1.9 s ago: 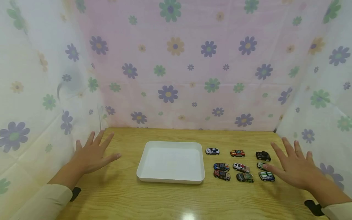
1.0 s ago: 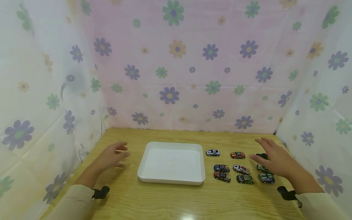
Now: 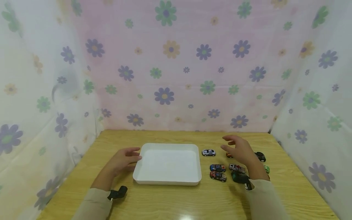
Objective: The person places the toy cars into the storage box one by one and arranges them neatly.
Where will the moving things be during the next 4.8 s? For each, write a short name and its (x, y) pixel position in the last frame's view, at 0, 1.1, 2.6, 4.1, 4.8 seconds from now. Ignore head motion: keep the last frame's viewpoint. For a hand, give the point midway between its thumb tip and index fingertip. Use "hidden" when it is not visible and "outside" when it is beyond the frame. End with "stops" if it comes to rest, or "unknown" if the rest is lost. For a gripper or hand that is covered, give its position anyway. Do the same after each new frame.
white and blue toy car: (209, 153) (209, 153) (210, 152) (196, 143) (183, 146)
right hand: (218, 141) (208, 151) (209, 152) (195, 144) (182, 148)

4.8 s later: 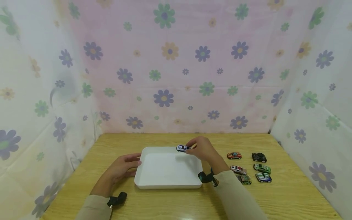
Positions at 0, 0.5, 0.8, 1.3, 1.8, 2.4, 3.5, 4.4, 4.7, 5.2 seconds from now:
white and blue toy car: (183, 149) (177, 150) (172, 151) (167, 153) (164, 154) (156, 156) stops
right hand: (182, 150) (176, 152) (171, 152) (166, 154) (163, 155) (156, 157) (154, 158) (155, 156) (159, 153) (167, 149)

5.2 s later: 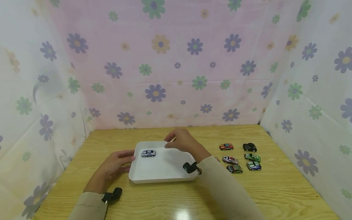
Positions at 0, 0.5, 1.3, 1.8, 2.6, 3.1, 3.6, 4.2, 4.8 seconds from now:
right hand: (161, 145) (180, 145) (204, 148) (209, 149) (212, 156) (212, 158) (212, 159) (212, 159) (212, 156)

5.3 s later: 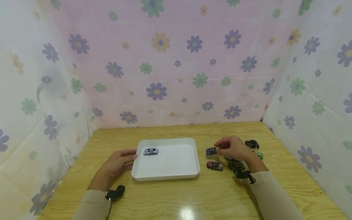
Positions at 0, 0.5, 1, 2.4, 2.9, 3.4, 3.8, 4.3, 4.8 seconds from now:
dark blue and orange toy car: (213, 151) (211, 149) (208, 147) (187, 143) (179, 146) (172, 147) (166, 149) (159, 152) (153, 154)
right hand: (212, 150) (212, 147) (209, 146) (188, 142) (179, 144) (172, 145) (166, 147) (159, 150) (153, 153)

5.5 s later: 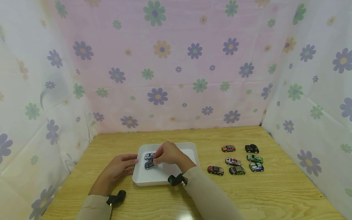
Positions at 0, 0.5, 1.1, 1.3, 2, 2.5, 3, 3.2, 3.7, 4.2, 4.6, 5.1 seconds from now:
right hand: (150, 161) (151, 163) (151, 164) (151, 164) (152, 161) (165, 156) (191, 156) (201, 157) (217, 159) (221, 161) (219, 164) (216, 167)

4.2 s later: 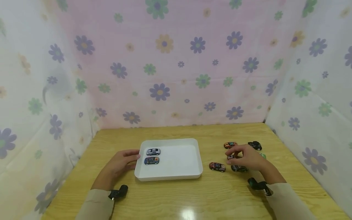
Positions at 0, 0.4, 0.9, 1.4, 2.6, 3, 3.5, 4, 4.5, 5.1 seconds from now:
red and black toy car: (217, 167) (217, 167) (217, 167) (217, 167) (218, 166) (218, 166) (218, 161) (214, 158) (206, 156) (196, 155)
right hand: (223, 158) (221, 161) (218, 163) (218, 165) (218, 166) (218, 166) (218, 162) (215, 159) (206, 157) (196, 156)

